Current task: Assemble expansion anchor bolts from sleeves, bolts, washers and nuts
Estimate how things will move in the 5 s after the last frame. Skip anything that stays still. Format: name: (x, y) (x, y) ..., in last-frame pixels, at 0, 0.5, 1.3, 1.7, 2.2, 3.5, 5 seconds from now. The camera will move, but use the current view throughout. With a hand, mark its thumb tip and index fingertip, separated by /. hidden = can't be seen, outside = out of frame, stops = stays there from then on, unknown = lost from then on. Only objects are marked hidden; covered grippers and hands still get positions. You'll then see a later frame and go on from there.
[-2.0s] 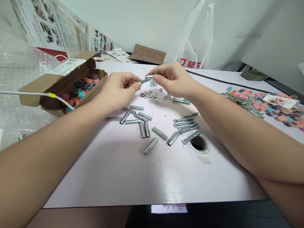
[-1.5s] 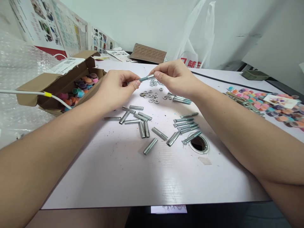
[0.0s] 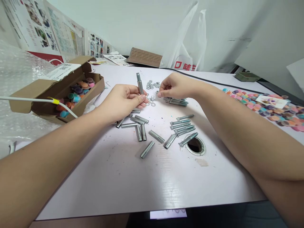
silver threaded bolt: (140, 83) (143, 89) (140, 83) (141, 84) (141, 88) (140, 90) (139, 93)
silver expansion sleeve: (141, 87) (143, 91) (140, 87) (141, 88) (140, 90) (139, 91) (138, 94)
flat metal washer: (158, 93) (144, 81) (140, 81) (142, 82) (141, 85) (143, 88) hidden
small spring washer: hidden hidden hidden (153, 97) (142, 81) (144, 86) hidden
left hand: (149, 96)/(148, 97) (148, 102)/(146, 103) (146, 96)/(145, 98) (145, 97)/(145, 98) (146, 100)/(144, 102) (138, 100)/(135, 101) (140, 100)/(134, 102)
right hand: (159, 97)/(163, 96) (142, 78)/(148, 86) (161, 97)/(161, 97) (155, 98)/(153, 98) (141, 78)/(146, 85) (147, 88)/(144, 84) (142, 93)/(149, 90)

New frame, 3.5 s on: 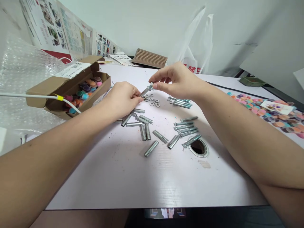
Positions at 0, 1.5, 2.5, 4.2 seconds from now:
left hand: (143, 101)/(140, 101) (145, 101)/(140, 102) (144, 98)/(138, 103) (151, 102)/(150, 100)
right hand: (154, 89)/(150, 85) (148, 93)/(155, 91) (163, 62)/(157, 93) (229, 94)/(234, 96)

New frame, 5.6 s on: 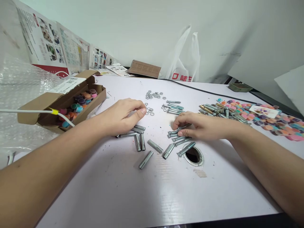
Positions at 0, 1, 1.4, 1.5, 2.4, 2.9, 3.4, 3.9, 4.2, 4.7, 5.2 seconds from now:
silver threaded bolt: (182, 127) (165, 106) (125, 84) (121, 80) (144, 97) (145, 101) (148, 106) (139, 90) (138, 95) (136, 91) (144, 98)
silver expansion sleeve: (132, 120) (132, 120) (132, 120) (131, 120) (155, 96) (153, 98) (153, 102) (138, 92) (137, 98) (135, 95) (143, 101)
flat metal washer: hidden hidden hidden hidden hidden hidden hidden hidden (151, 115) (151, 111) (147, 94)
left hand: (145, 111)/(145, 114) (153, 119)/(154, 116) (127, 91)/(130, 100) (126, 88)/(128, 95) (137, 100)/(139, 105) (141, 104)/(144, 95) (151, 112)/(150, 91) (147, 101)/(145, 104) (141, 107)/(144, 104) (143, 103)/(141, 102) (143, 110)/(144, 109)
right hand: (180, 134)/(175, 133) (155, 114)/(156, 116) (137, 106)/(140, 108) (134, 116)/(137, 117) (155, 98)/(151, 97) (153, 100)/(149, 99) (148, 109)/(146, 108) (149, 106)/(154, 107) (150, 116)/(155, 117) (153, 110)/(156, 113) (145, 96)/(148, 103)

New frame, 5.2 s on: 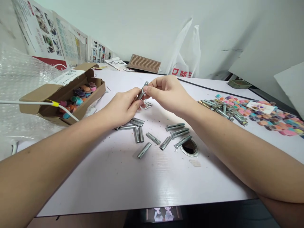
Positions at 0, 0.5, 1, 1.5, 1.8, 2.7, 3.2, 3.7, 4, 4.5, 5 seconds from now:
silver threaded bolt: (143, 91) (142, 94) (141, 89) (138, 85) (138, 85) (143, 95) (143, 94) (138, 91) (137, 90) (138, 91) (139, 93)
silver expansion sleeve: (142, 94) (141, 96) (140, 91) (137, 88) (137, 88) (142, 96) (142, 97) (138, 93) (137, 92) (137, 93) (138, 94)
flat metal washer: (145, 87) (146, 88) (143, 85) (139, 81) (139, 79) (145, 91) (145, 92) (139, 87) (138, 87) (140, 88) (140, 90)
small spring washer: hidden hidden hidden hidden (162, 103) (152, 80) (146, 87) (139, 86) (138, 85) (140, 87) (141, 88)
left hand: (141, 103)/(142, 102) (142, 103)/(143, 104) (144, 102)/(142, 102) (143, 99)/(142, 86) (143, 99)/(141, 78) (145, 106)/(146, 90) (146, 105)/(145, 98) (145, 100)/(142, 98) (142, 100)/(139, 97) stops
right hand: (143, 89)/(147, 96) (146, 80)/(150, 90) (143, 77)/(149, 88) (163, 100)/(163, 98) (163, 103)/(163, 102) (152, 83)/(155, 89) (145, 85)/(149, 88) (153, 95)/(157, 98) (154, 97)/(155, 98) (160, 94)/(160, 92) (162, 93)/(164, 95)

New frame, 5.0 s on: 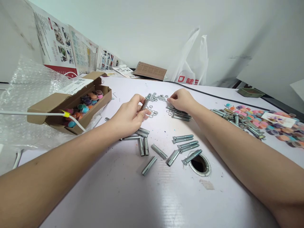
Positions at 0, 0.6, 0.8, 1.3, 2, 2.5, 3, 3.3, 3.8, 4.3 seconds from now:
flat metal washer: (147, 99) (152, 101) (151, 103) (153, 105) (153, 104) (154, 100) (155, 102) (155, 101) (155, 102) (156, 100)
small spring washer: (148, 98) (153, 100) (152, 102) hidden hidden hidden (156, 101) (155, 100) stops
silver hex nut: (168, 99) (155, 98) (153, 101) (155, 102) (155, 102) (157, 98) (157, 101) (157, 101) (157, 101) (159, 100)
left hand: (148, 112)/(145, 108) (146, 113)/(146, 116) (144, 113)/(144, 116) (145, 114)/(146, 116) (146, 114)/(148, 117) (150, 112)/(154, 112) (144, 111)/(147, 114) (144, 110)/(147, 110) (144, 109)/(147, 108) (144, 109)/(147, 107)
right hand: (169, 101)/(170, 103) (155, 100)/(151, 96) (154, 101)/(153, 102) (153, 101)/(158, 106) (156, 105)/(157, 106) (157, 102)/(155, 98) (154, 100)/(161, 107) (155, 98)/(162, 107) (153, 100)/(161, 110) (155, 93)/(163, 109)

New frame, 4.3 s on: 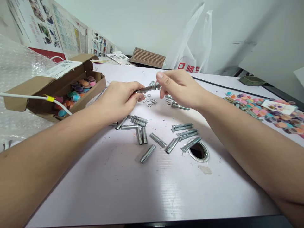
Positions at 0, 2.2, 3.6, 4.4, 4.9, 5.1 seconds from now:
silver threaded bolt: (148, 89) (152, 91) (224, 78) hidden hidden hidden
silver expansion sleeve: (147, 89) (150, 92) (225, 78) hidden hidden hidden
left hand: (142, 97)/(145, 95) (144, 99)/(146, 100) (154, 106)/(155, 85) (146, 101)/(147, 94) (148, 107)/(151, 101) (151, 109)/(155, 100)

